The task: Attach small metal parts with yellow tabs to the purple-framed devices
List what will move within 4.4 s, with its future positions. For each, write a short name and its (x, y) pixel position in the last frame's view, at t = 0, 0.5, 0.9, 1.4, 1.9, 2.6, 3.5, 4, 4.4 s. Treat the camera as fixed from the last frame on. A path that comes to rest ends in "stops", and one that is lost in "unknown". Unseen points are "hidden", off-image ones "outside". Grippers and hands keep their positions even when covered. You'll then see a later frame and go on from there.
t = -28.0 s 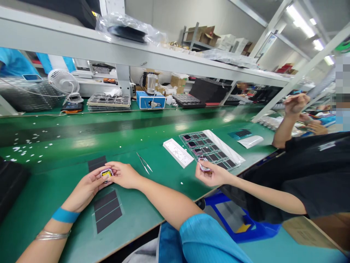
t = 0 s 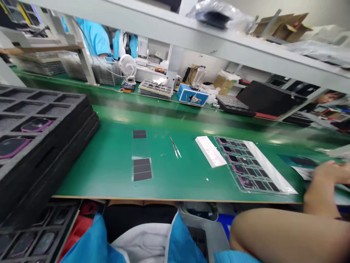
clear film strip with black pads: (141, 152) (141, 152) (141, 152) (141, 152) (141, 152) (150, 149) (159, 143) stops

